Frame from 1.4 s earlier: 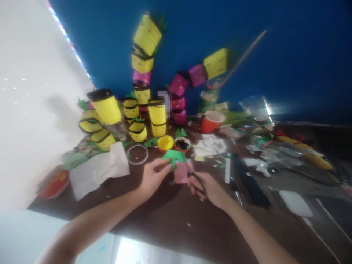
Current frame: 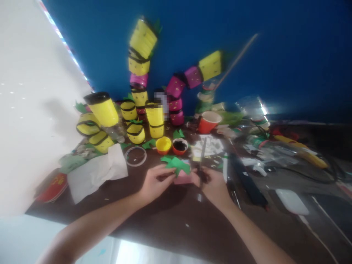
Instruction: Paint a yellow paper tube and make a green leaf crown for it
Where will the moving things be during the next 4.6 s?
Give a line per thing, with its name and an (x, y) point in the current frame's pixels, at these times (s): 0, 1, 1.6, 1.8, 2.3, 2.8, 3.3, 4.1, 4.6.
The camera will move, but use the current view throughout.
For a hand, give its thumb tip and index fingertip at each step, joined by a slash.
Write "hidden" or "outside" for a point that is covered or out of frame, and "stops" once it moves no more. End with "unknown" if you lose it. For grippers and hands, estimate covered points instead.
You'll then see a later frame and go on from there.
black-handled scissors: (201, 166) (219, 163) (216, 163) (214, 184) (212, 184) (211, 185) (211, 185) hidden hidden
thin white tape roll: (135, 155) (135, 155) (135, 155) (135, 155) (135, 155) (135, 155) (136, 156) (188, 180) (197, 195)
green paper leaf crown: (179, 165) (185, 173) (186, 178) (192, 184) (202, 184) (200, 181) (202, 185) stops
left hand: (175, 176)/(177, 171) (176, 176)/(176, 169) (175, 176)/(176, 168) (179, 178)/(181, 164) (182, 170)/(185, 167) (175, 167)/(178, 166) (137, 167)/(138, 165) (187, 196)/(184, 200) (203, 225)/(202, 221)
right hand: (188, 175)/(190, 175) (209, 159)/(209, 159) (214, 171)/(224, 177) (217, 188)/(226, 195) (222, 195)/(219, 196) (231, 198)/(225, 194) (229, 198)/(224, 193) (203, 187)/(191, 171) (214, 191)/(206, 176)

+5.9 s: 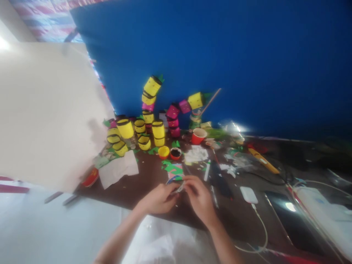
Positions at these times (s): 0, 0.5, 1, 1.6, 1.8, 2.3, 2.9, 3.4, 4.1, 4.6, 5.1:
thin white tape roll: (175, 183) (172, 179) (171, 180) (177, 184) (178, 185) (145, 167) stops
left hand: (177, 196)/(182, 192) (174, 189)/(180, 187) (173, 187)/(180, 184) (176, 189)/(181, 192) (176, 191)/(181, 193) (147, 175)/(150, 167) (173, 171)/(174, 164) (177, 176)/(174, 163) (177, 176)/(173, 165) stops
right hand: (186, 185)/(185, 187) (186, 184)/(184, 187) (181, 186)/(180, 188) (186, 191)/(180, 190) (186, 194)/(180, 194) (184, 176)/(188, 163) (184, 170)/(186, 161) (183, 170)/(185, 163) (185, 169)/(188, 165) (181, 174)/(181, 175) (179, 173)/(179, 174)

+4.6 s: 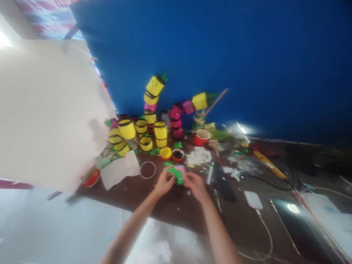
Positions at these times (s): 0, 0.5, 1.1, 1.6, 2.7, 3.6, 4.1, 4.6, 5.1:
left hand: (176, 178)/(174, 168) (178, 179)/(177, 170) (178, 179)/(176, 171) (178, 179)/(175, 170) (178, 180)/(178, 171) (177, 182)/(179, 173) (177, 181)/(179, 172) (177, 179)/(176, 174) (177, 180)/(177, 174)
right hand: (184, 177)/(184, 179) (182, 177)/(181, 177) (182, 176)/(181, 174) (186, 176)/(183, 175) (181, 180)/(177, 178) (181, 180)/(178, 179) (185, 176)/(183, 177) (192, 173)/(190, 172) (186, 175)/(186, 175)

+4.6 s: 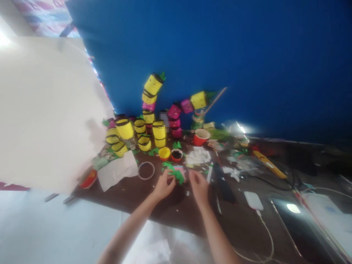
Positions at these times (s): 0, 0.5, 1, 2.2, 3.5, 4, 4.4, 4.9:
left hand: (175, 179)/(175, 174) (176, 180)/(176, 174) (175, 180)/(176, 175) (174, 179)/(177, 174) (174, 178)/(174, 170) (175, 178)/(174, 170) (174, 178)/(173, 169) (173, 176)/(171, 167)
right hand: (190, 173)/(188, 171) (185, 174)/(184, 175) (186, 175)/(185, 176) (182, 179)/(180, 180) (180, 180)/(177, 181) stops

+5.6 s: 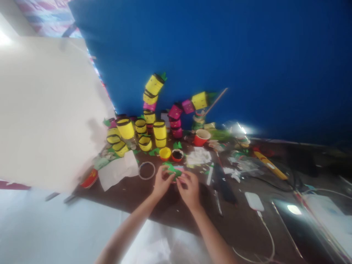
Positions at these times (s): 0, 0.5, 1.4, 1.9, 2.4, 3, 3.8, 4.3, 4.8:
right hand: (179, 179)/(178, 178) (180, 179)/(179, 178) (181, 178)/(181, 178) (183, 177)/(181, 177) (185, 175)/(183, 176) (182, 176)/(181, 177) (183, 176)/(181, 176) stops

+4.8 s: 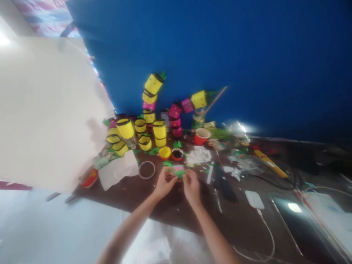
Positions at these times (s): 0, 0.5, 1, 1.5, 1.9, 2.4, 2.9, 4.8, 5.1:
green paper leaf crown: (178, 173) (179, 174) (180, 179) (184, 178) (194, 182) (204, 187) (207, 192) (216, 185) (216, 179)
left hand: (178, 177)/(173, 171) (178, 177)/(172, 170) (177, 180)/(174, 171) (159, 170)/(162, 168) (124, 146)/(113, 140) (111, 141)/(101, 133) (166, 136)/(149, 124) unknown
right hand: (184, 173)/(182, 175) (184, 173)/(186, 173) (184, 176)/(183, 170) (191, 180)/(189, 178) (201, 186)/(200, 183) (212, 192)/(210, 189) (216, 199)/(214, 195) (223, 194)/(224, 192) (222, 188)/(224, 187)

